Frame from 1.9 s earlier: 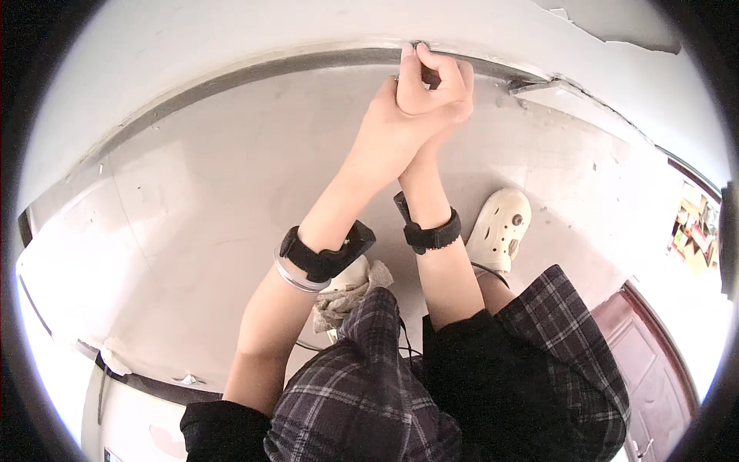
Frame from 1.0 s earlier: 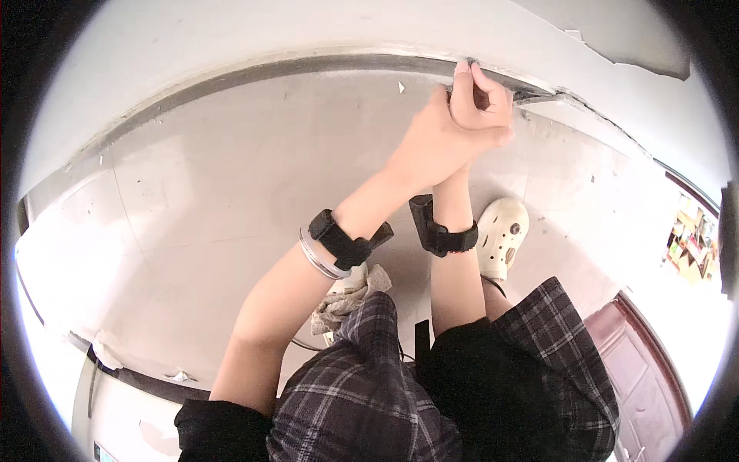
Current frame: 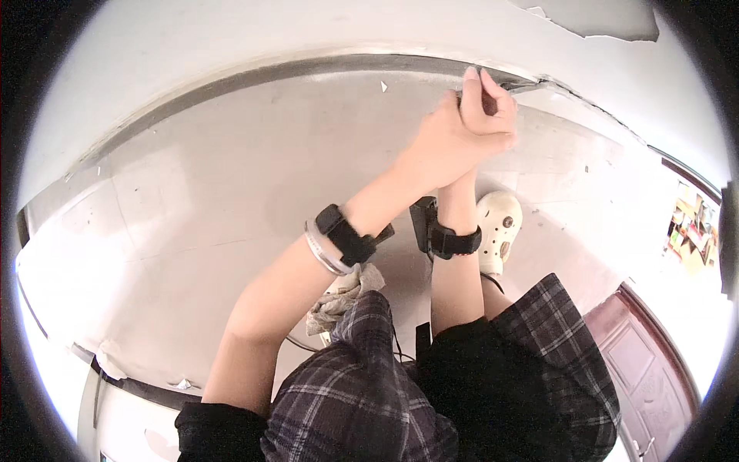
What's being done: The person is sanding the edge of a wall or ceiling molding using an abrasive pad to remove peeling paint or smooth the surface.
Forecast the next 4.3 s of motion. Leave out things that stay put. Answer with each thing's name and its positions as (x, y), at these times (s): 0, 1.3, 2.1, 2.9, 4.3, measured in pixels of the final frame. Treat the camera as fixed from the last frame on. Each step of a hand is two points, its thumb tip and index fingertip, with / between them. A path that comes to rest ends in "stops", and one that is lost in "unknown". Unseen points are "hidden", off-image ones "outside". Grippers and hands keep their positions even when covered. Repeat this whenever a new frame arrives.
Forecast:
dark gray steel wool pad: (485, 90) (377, 90) (410, 68) (395, 112) (414, 111)
left hand: (508, 140)/(462, 88) (415, 130)/(379, 98) (439, 114)/(405, 92) (365, 167)/(360, 157) (354, 176)/(359, 163)
right hand: (453, 80)/(462, 81) (352, 83)/(358, 80) (397, 64)/(400, 64) (383, 115)/(391, 107) (404, 117)/(416, 103)

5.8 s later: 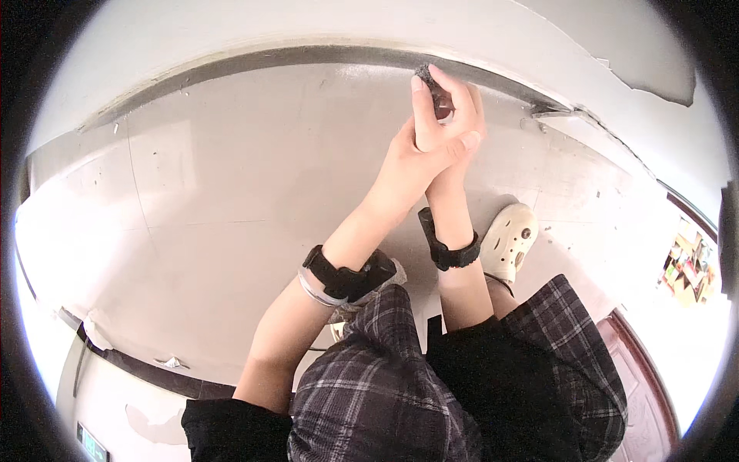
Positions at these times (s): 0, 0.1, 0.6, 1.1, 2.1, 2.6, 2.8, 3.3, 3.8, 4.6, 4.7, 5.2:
dark gray steel wool pad: (431, 83) (432, 81) (428, 89) (452, 67) (407, 56) (441, 63) (404, 55) (447, 63) (415, 59) (436, 64) (452, 69) (424, 61)
left hand: (473, 139)/(448, 111) (470, 137)/(451, 112) (471, 143)/(455, 120) (485, 115)/(469, 105) (453, 96)/(439, 94) (472, 107)/(453, 89) unknown
right hand: (416, 88)/(430, 73) (419, 86)/(432, 73) (420, 93)/(431, 79) (431, 66)/(448, 57) (402, 56)/(415, 55) (417, 60)/(427, 57) (397, 60)/(405, 56) (417, 59)/(427, 60) (408, 64)/(419, 59) (417, 65)/(427, 63) (431, 67)/(440, 67) (413, 64)/(425, 63)

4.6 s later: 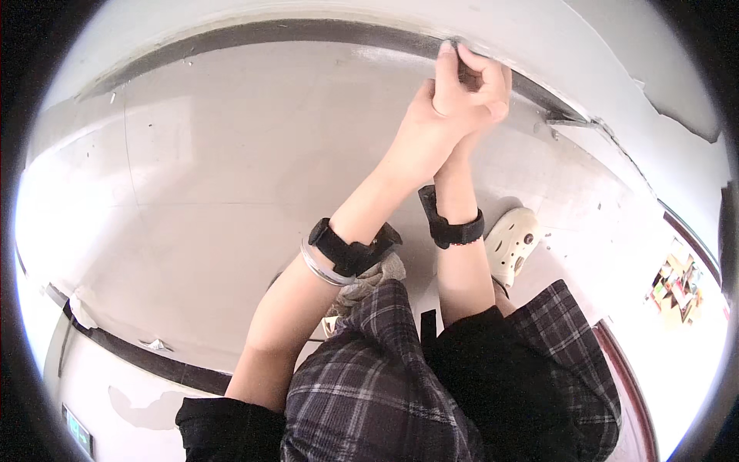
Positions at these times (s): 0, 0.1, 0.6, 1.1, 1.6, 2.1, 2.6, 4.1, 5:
dark gray steel wool pad: (462, 61) (478, 67) (451, 56) (468, 66) (442, 51) (451, 52) (428, 46) (454, 60) (458, 62)
left hand: (493, 111)/(480, 95) (502, 118)/(489, 97) (492, 107)/(477, 88) (495, 112)/(475, 91) (489, 101)/(470, 84) (487, 102)/(464, 83) (486, 104)/(461, 86) (484, 106)/(461, 86) (475, 107)/(444, 76)
right hand: (443, 60)/(453, 59) (456, 63)/(466, 64) (440, 58)/(452, 58) (446, 59)/(456, 60) (428, 50)/(440, 50) (428, 46)/(441, 46) (414, 44)/(427, 45) (433, 51)/(444, 54) (436, 56)/(446, 58)

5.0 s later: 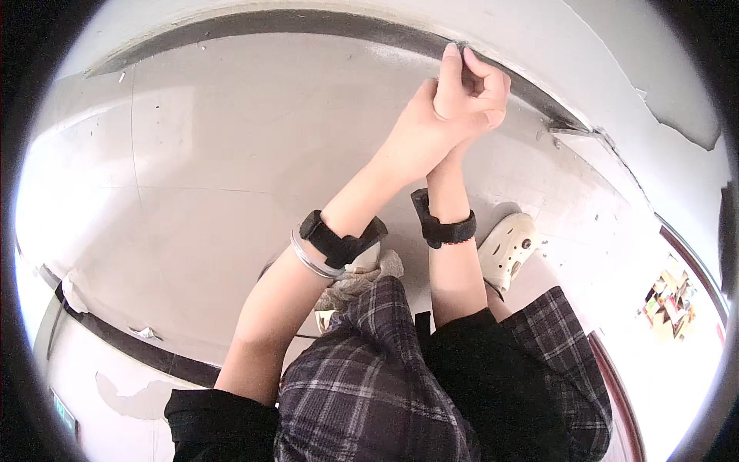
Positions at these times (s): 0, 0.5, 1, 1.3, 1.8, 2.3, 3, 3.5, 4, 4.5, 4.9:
dark gray steel wool pad: (465, 65) (441, 55) (425, 44) (422, 44) (438, 49) (443, 49) (426, 47) (461, 57) (434, 49) (388, 74) (436, 72)
left hand: (479, 109)/(450, 78) (474, 103)/(449, 76) (474, 89)/(448, 72) (470, 88)/(444, 71) (460, 88)/(438, 73) (482, 99)/(450, 79) (476, 95)/(449, 76) (478, 99)/(453, 87) (474, 102)/(450, 82) (430, 113)/(416, 96) (349, 183)/(349, 170)
right hand: (445, 57)/(454, 60) (411, 52)/(426, 49) (410, 39)/(424, 37) (407, 39)/(424, 37) (412, 44)/(426, 41) (423, 42)/(435, 45) (414, 46)/(425, 46) (437, 52)/(446, 52) (420, 47)/(432, 48) (371, 76)/(383, 67) (428, 77)/(433, 63)

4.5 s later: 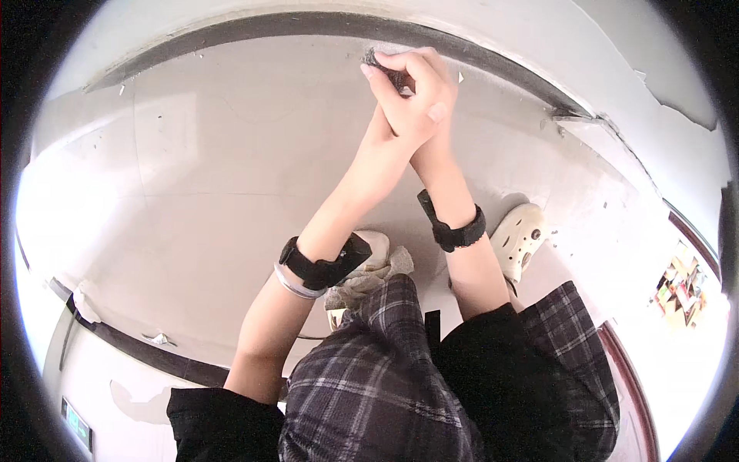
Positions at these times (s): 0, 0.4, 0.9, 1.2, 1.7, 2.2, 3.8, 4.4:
dark gray steel wool pad: (387, 68) (435, 64) (618, 218) (543, 150) (484, 93) (506, 133) (437, 47) (424, 38)
left hand: (433, 106)/(418, 90) (355, 181)/(354, 168) (369, 226)/(368, 215) (347, 243)/(342, 228) (173, 261)/(172, 252) (192, 152)/(187, 145) (452, 127)/(412, 91) (443, 119)/(419, 82)
right hand: (370, 71)/(381, 62) (427, 69)/(431, 54) (609, 221)/(614, 207) (535, 155)/(543, 143) (477, 101)/(487, 87) (500, 139)/(511, 126) (420, 47)/(438, 45) (407, 36)/(424, 39)

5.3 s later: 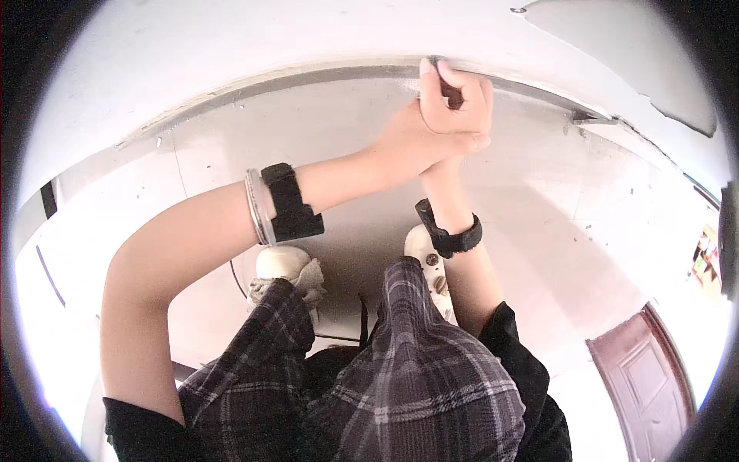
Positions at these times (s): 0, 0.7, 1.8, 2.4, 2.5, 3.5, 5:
dark gray steel wool pad: (442, 75) (439, 76) (462, 78) (472, 83) (470, 84) (471, 86) (457, 79)
left hand: (490, 152)/(474, 117) (506, 139)/(500, 116) (495, 144)/(485, 125) (491, 139)/(487, 136) (493, 142)/(487, 138) (495, 141)/(478, 130) (497, 144)/(487, 127)
right hand: (434, 74)/(444, 79) (428, 74)/(435, 78) (445, 75)/(451, 80) (447, 76)/(454, 78) (446, 75)/(454, 78) (452, 77)/(458, 81) (439, 74)/(448, 75)

